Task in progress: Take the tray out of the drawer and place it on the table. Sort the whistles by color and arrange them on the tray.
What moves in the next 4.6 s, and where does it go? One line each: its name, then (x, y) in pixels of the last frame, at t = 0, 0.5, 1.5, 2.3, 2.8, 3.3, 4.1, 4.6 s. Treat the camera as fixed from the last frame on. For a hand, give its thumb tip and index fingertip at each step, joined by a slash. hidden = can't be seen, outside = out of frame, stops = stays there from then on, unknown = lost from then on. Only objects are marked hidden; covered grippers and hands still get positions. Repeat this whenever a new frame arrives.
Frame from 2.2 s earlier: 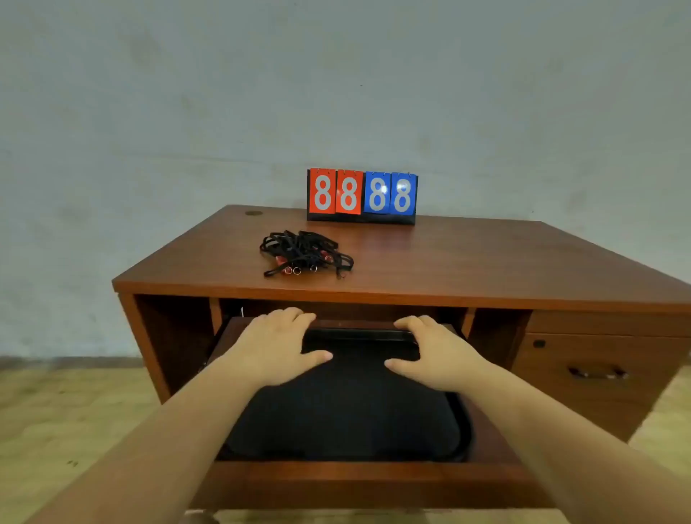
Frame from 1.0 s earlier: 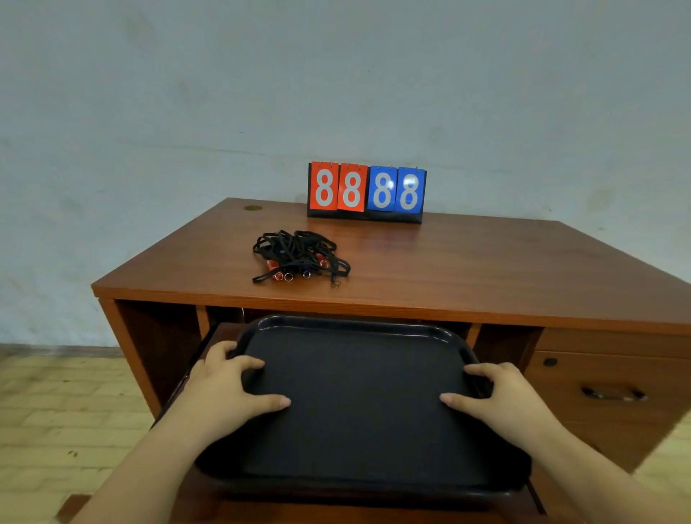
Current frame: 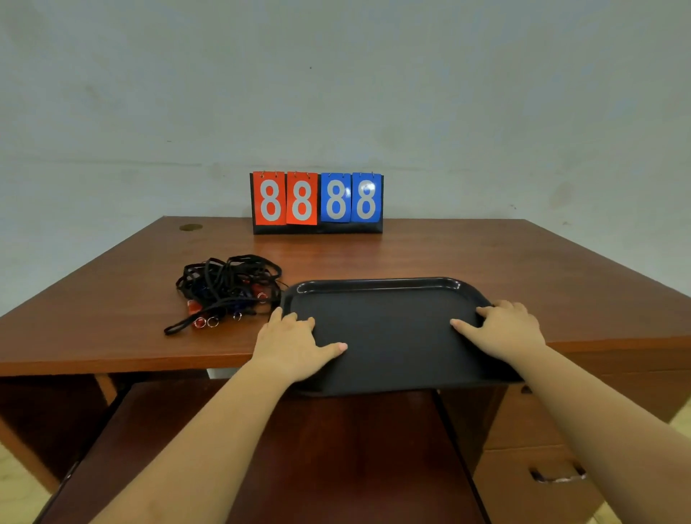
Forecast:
black plastic tray: (391, 333) (387, 308) (404, 307) stops
bundle of black lanyards: (230, 283) (230, 283) (239, 283) (231, 282) (239, 259) (212, 208) (151, 315) (155, 316)
left hand: (346, 341)/(309, 312) (347, 310)/(315, 288) (227, 308)/(203, 257) (218, 287)/(221, 279) (213, 267)/(223, 259) (177, 196)/(188, 182) (114, 304)/(125, 301) (131, 291)/(140, 278)
right hand: (453, 316)/(477, 308) (441, 294)/(463, 288) (241, 307)/(267, 269) (222, 277)/(243, 264) (249, 244)/(245, 238) (212, 182)/(213, 171) (140, 290)/(145, 281) (224, 296)/(227, 287)

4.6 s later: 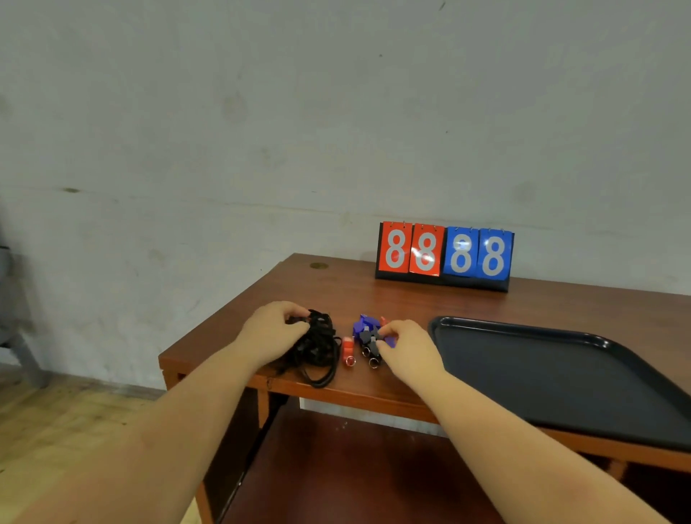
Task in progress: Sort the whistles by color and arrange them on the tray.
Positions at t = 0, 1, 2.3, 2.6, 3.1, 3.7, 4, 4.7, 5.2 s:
bundle of black lanyards: (310, 346) (274, 343) stops
red whistle: (349, 348) (350, 351) (417, 317) (447, 325) (445, 325) (448, 331) stops
black whistle: (371, 351) (380, 353) (455, 314) (465, 329) (465, 329) (468, 333) stops
black whistle: (364, 338) (364, 338) (364, 338) (364, 338) (364, 338) (364, 338) (364, 337) (369, 335) (464, 312)
blue whistle: (389, 345) (389, 345) (389, 345) (389, 345) (389, 345) (396, 341) (398, 344) (404, 328) (494, 320)
left hand: (308, 322)/(312, 311) (360, 349)/(341, 326) (428, 313)/(418, 298) (457, 322)/(445, 316) (454, 320)/(441, 314) (375, 339)/(365, 325) (373, 339)/(356, 321) (375, 334)/(362, 325) (471, 310)/(460, 302)
right hand: (378, 338)/(377, 330) (372, 349)/(379, 332) (451, 312)/(457, 307) (465, 332)/(470, 326) (461, 325)/(474, 324) (393, 341)/(395, 333) (392, 345)/(396, 332) (399, 333)/(403, 320) (488, 323)/(493, 313)

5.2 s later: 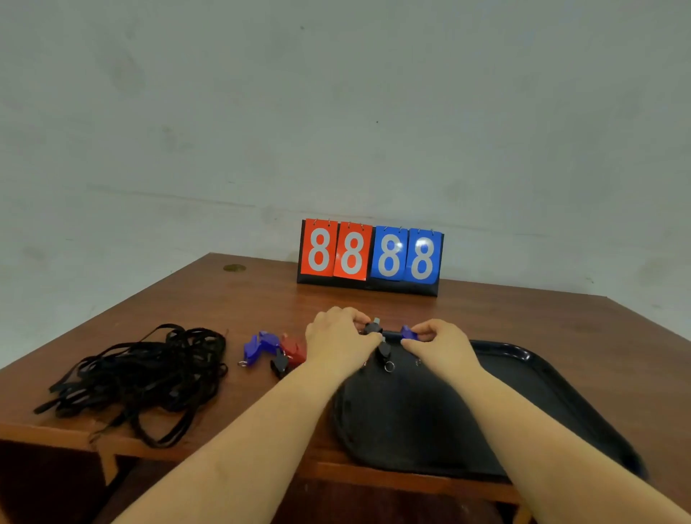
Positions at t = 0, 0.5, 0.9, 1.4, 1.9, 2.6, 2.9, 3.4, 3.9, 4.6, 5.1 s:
black whistle: (374, 328) (406, 345) (404, 345) (405, 348) stops
blue whistle: (409, 335) (424, 349) (422, 349) (422, 352) stops
blue whistle: (253, 348) (253, 348) (253, 348) (250, 351) (247, 354) (253, 345) (249, 337) (350, 338) (447, 346) (441, 357) (441, 357)
black whistle: (280, 364) (280, 364) (280, 364) (280, 364) (280, 364) (276, 362) (283, 346) (419, 345) (471, 337) (466, 357) (461, 361)
left hand: (380, 327)/(370, 317) (414, 343)/(392, 334) (410, 344)/(389, 333) (298, 339)/(291, 334) (258, 354)/(248, 337) (258, 346)/(241, 335) (253, 341)/(238, 326) (360, 342)/(350, 321) (457, 349)/(439, 336) (420, 331)/(407, 319) (286, 345)/(279, 337)
right hand: (401, 340)/(410, 327) (417, 351)/(425, 345) (416, 350)/(425, 340) (373, 339)/(379, 324) (275, 362)/(286, 343) (269, 366)/(278, 352) (276, 352)/(287, 335) (414, 353)/(424, 341) (468, 341)/(477, 333) (457, 351)/(468, 341) (351, 348)/(354, 341)

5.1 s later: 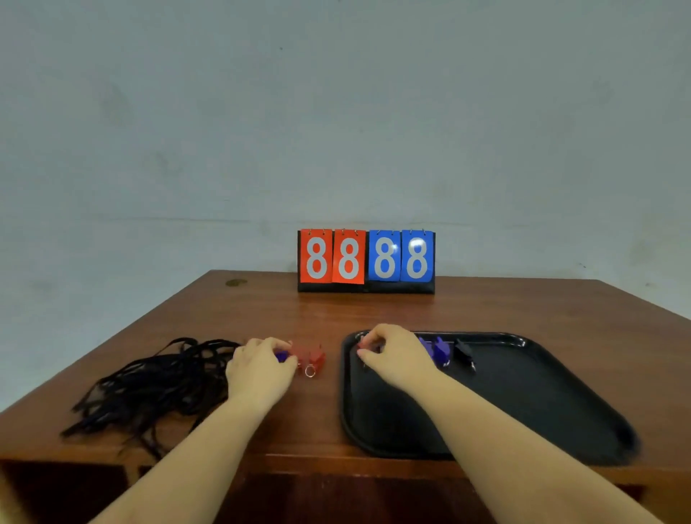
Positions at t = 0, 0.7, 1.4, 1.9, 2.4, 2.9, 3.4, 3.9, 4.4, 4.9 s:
red whistle: (300, 354) (300, 350) (300, 349) (303, 355) (299, 348) (367, 331) (489, 350) (484, 348) stops
red whistle: (316, 359) (320, 354) (322, 349) (327, 347) (325, 338) (419, 332) (520, 349) (512, 349) (506, 351) (500, 354)
left hand: (296, 351)/(289, 344) (306, 350)/(292, 338) (306, 347)/(296, 340) (307, 351)/(299, 349) (304, 351)/(295, 341) (377, 335)/(367, 328) (503, 353)/(484, 352) (496, 348)/(463, 339) (402, 333)/(395, 333) (282, 346)/(274, 338)
right hand: (357, 349)/(360, 342) (312, 355)/(323, 348) (314, 349)/(326, 343) (320, 346)/(331, 341) (320, 338)/(330, 331) (411, 338)/(419, 328) (515, 352)/(520, 346) (509, 350)/(511, 348) (471, 334)/(472, 329) (323, 348)/(325, 342)

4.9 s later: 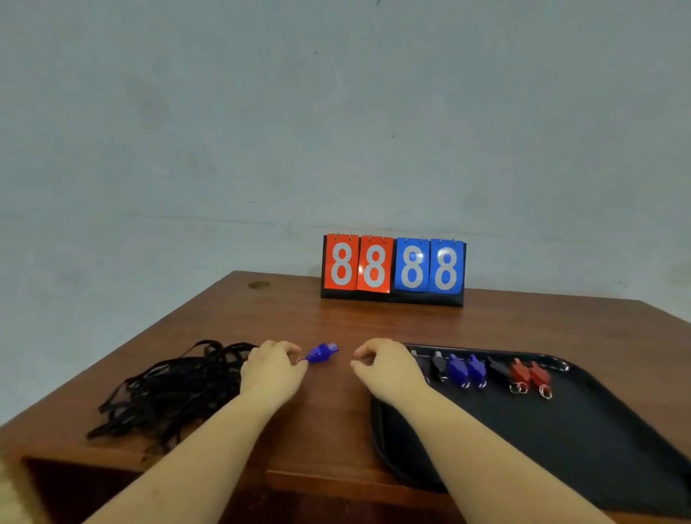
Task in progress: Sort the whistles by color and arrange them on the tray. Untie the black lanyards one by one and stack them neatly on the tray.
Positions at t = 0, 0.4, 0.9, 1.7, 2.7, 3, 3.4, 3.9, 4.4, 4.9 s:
blue whistle: (321, 352) (318, 353) (342, 339) (547, 375) (568, 376) (565, 383) stops
single black lanyard: hidden hidden hidden hidden hidden hidden hidden (229, 439) (364, 425) outside
left hand: (307, 355)/(299, 345) (321, 354)/(314, 341) (347, 338)/(341, 342) (543, 379)/(528, 364) (539, 375)/(546, 359) (427, 391)/(432, 378) (244, 404)/(256, 392) (213, 427)/(222, 380) (325, 425)/(323, 448) outside
right hand: (351, 360)/(352, 353) (327, 355)/(331, 348) (345, 349)/(350, 322) (545, 388)/(550, 368) (564, 375)/(564, 365) (462, 383)/(458, 375) (278, 422)/(280, 401) (236, 437)/(242, 429) (414, 425)/(406, 419) (440, 488)/(439, 497)

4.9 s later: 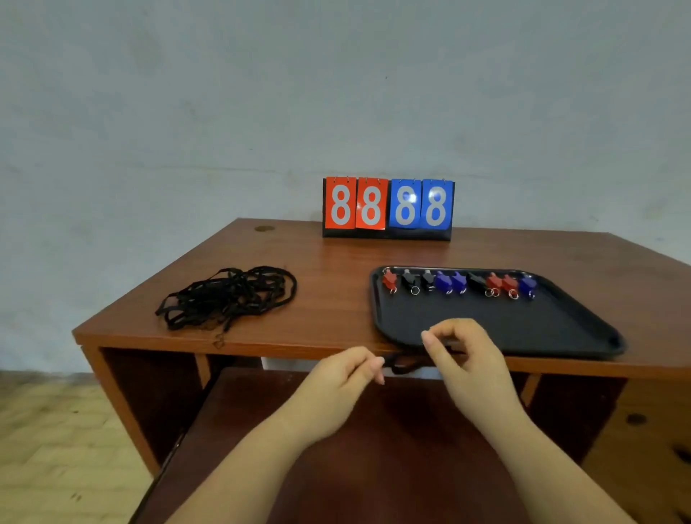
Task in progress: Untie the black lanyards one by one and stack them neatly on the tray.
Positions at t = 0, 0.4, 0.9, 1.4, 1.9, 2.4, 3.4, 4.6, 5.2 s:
single black lanyard: (405, 362) (392, 414) (378, 401) (382, 410) (373, 410) (365, 425) (371, 401) (384, 452) (380, 426)
left hand: (380, 356)/(383, 383) (377, 406)/(388, 420) (370, 400)/(376, 395) (356, 381)/(361, 386) (362, 384)/(384, 397) (321, 366)/(331, 390) (317, 371)/(330, 386) (381, 414)/(384, 388) (357, 391)/(363, 391)
right hand: (424, 333)/(423, 338) (382, 416)/(372, 404) (393, 403)/(388, 413) (416, 401)/(415, 409) (379, 414)/(375, 445) (410, 409)/(425, 443) (423, 387)/(419, 404) (389, 416)/(386, 411) (384, 421)/(378, 409)

